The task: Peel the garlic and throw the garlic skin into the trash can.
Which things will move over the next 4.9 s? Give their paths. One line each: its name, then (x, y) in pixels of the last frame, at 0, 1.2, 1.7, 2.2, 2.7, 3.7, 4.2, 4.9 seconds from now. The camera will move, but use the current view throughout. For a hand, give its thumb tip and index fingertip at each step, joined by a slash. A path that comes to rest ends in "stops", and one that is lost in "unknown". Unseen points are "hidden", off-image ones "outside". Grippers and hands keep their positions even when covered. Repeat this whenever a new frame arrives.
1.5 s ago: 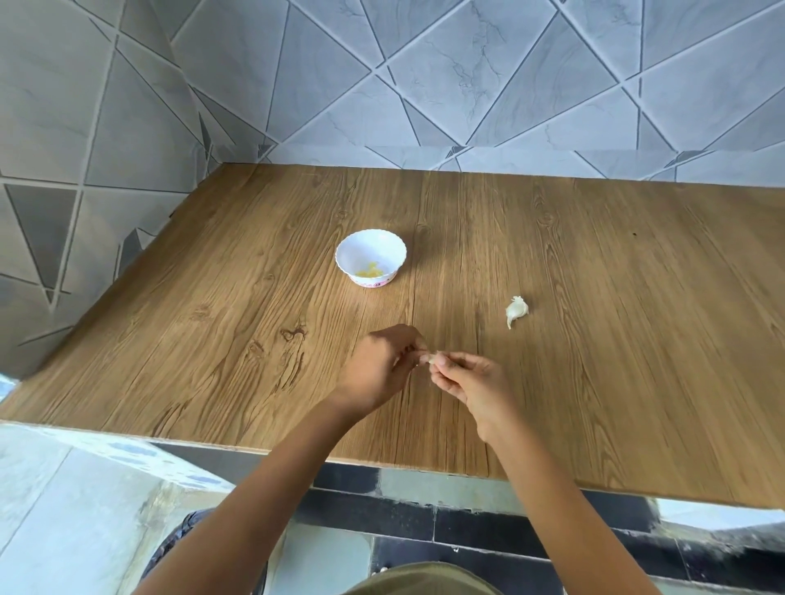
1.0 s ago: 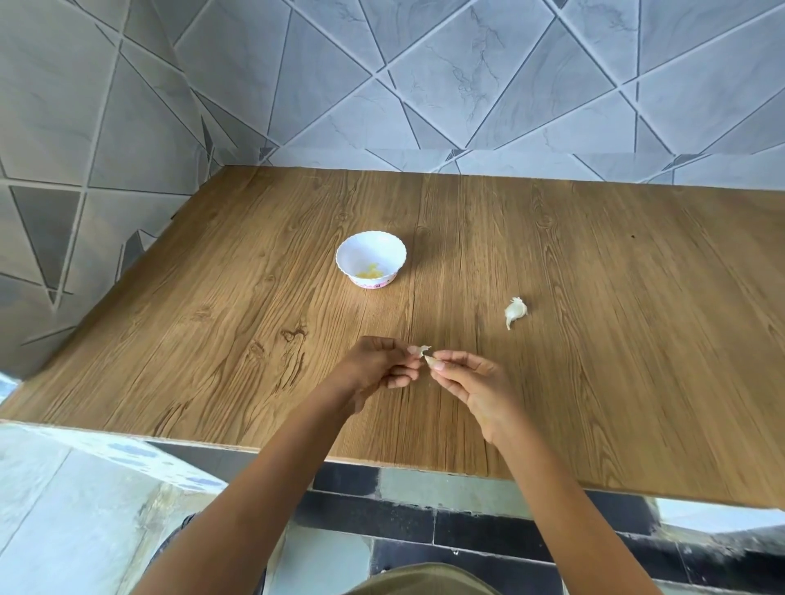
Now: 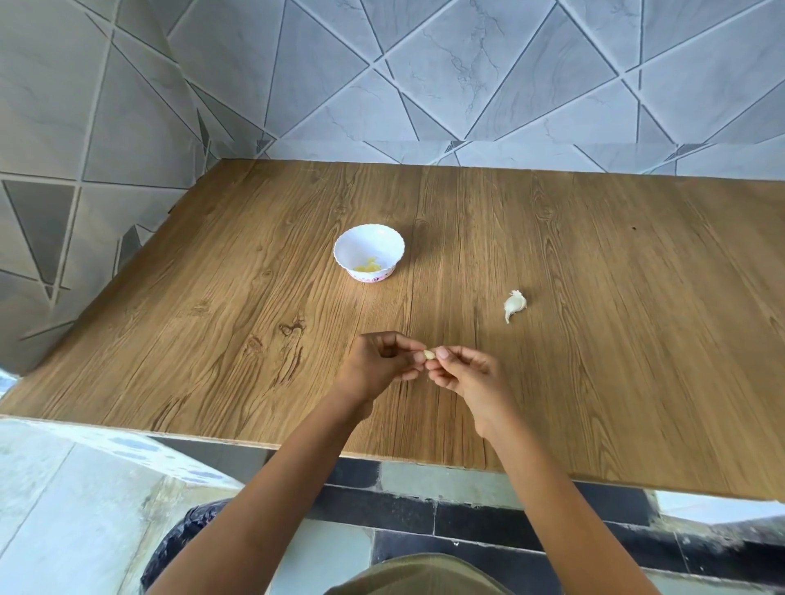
small garlic clove: (429, 355) (421, 351) (423, 354) (423, 358) (379, 326) (362, 321) stops
papery garlic skin scraps: hidden (434, 355) (424, 359) (414, 364) (414, 364) (435, 367) (452, 368) (477, 371)
left hand: (423, 357)/(426, 351) (416, 355)/(419, 344) (418, 355)/(417, 344) (400, 345)/(408, 341) (375, 325)/(372, 325) (412, 359)/(446, 340) (429, 354)/(437, 359) (466, 349)/(476, 352)
right hand: (435, 353)/(428, 352) (439, 358)/(433, 363) (427, 359)/(423, 348) (425, 368)/(426, 357) (432, 369)/(439, 349) (452, 376)/(459, 347) (485, 338)/(472, 328) (470, 339)/(461, 338)

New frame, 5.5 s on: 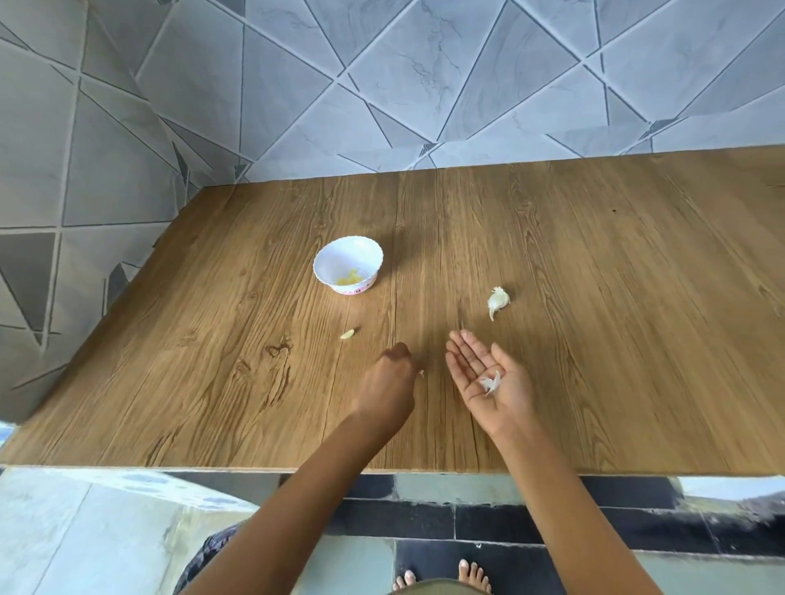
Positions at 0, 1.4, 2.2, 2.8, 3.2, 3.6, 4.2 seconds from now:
papery garlic skin scraps: (491, 384) (469, 377) (480, 378) (464, 376) (451, 374) (322, 390) (97, 592)
left hand: (393, 371)/(419, 356) (447, 356)/(456, 353) (416, 366)/(418, 365) (444, 357)/(460, 348) (409, 340)/(428, 338) (236, 398)/(241, 387) outside
right hand: (485, 341)/(457, 334) (462, 339)/(445, 335) (477, 338)/(451, 328) (463, 336)/(438, 327) (454, 332)/(429, 328) (295, 343)/(278, 357) (81, 563)/outside

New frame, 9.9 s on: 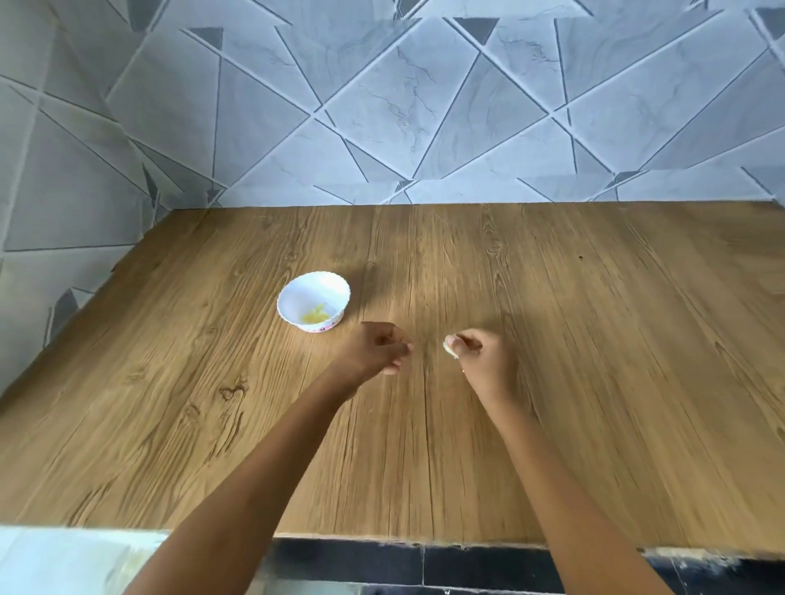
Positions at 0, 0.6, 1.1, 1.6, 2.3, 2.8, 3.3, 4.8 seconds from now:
small garlic clove: hidden (357, 424) (362, 421) (362, 408) (357, 415) (359, 410) (363, 415) (368, 400)
left hand: (408, 349)/(408, 352) (356, 420)/(358, 420) (363, 416)/(358, 405) (360, 406)/(362, 403) (358, 410)/(356, 412) (350, 404)/(352, 412) (353, 410)/(359, 415) (357, 385)/(359, 396)
right hand: (449, 335)/(453, 340) (392, 420)/(402, 393) (391, 419)/(399, 395) (361, 414)/(358, 413) (360, 425)/(353, 432) (356, 418)/(353, 414) (363, 420)/(355, 422) (378, 402)/(372, 408)

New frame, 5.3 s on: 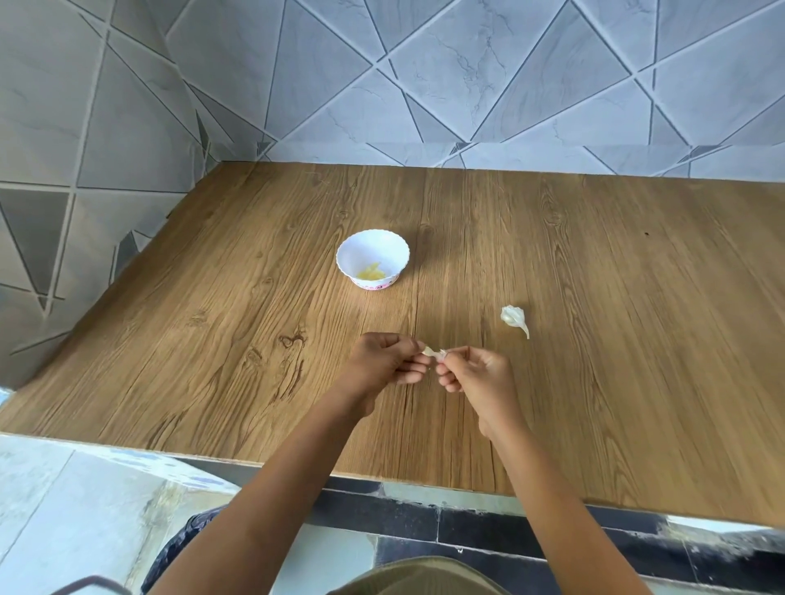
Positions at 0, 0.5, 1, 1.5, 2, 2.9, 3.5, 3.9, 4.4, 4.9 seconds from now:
small garlic clove: (429, 352) (416, 352) (421, 352) (418, 350) (420, 359) (419, 370) (388, 337) (362, 326) stops
papery garlic skin scraps: (440, 356) (428, 357) (426, 359) (423, 362) (427, 362) (434, 361) (435, 367) (438, 371) (440, 377) (479, 386)
left hand: (418, 345)/(428, 350) (406, 346)/(416, 349) (420, 353)/(424, 347) (413, 347)/(418, 345) (418, 361)/(423, 357) (401, 365)/(416, 359) (384, 337)/(385, 337) (352, 326)/(360, 320) (442, 376)/(457, 372) (471, 358)/(484, 353)
right hand: (441, 356)/(437, 362) (431, 357)/(425, 352) (426, 353)/(419, 351) (419, 357)/(415, 354) (423, 364)/(418, 373) (437, 363)/(432, 363) (437, 373)/(442, 358) (447, 378)/(449, 356) (478, 377)/(484, 355) (507, 358)/(494, 349)

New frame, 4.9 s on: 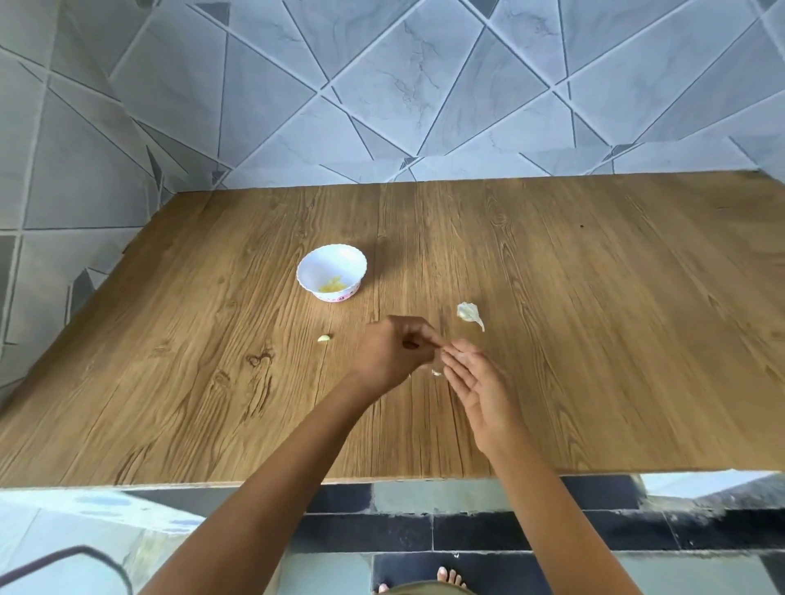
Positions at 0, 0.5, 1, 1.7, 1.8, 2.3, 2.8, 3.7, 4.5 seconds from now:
papery garlic skin scraps: (442, 380) (481, 384) (481, 384) (463, 381) (463, 382) (451, 379) (440, 378) (359, 380) outside
left hand: (429, 353)/(440, 346) (435, 343)/(449, 342) (457, 361)/(474, 363) (398, 370)/(409, 370) (405, 369)/(411, 374) (424, 357)/(441, 362) (428, 363)/(434, 358) (269, 375)/(274, 362) outside
right hand: (462, 349)/(450, 342) (475, 356)/(460, 347) (477, 361)/(465, 353) (456, 358)/(439, 347) (456, 358)/(439, 347) (444, 355)/(433, 350) (433, 354)/(424, 347) (350, 358)/(327, 353) outside

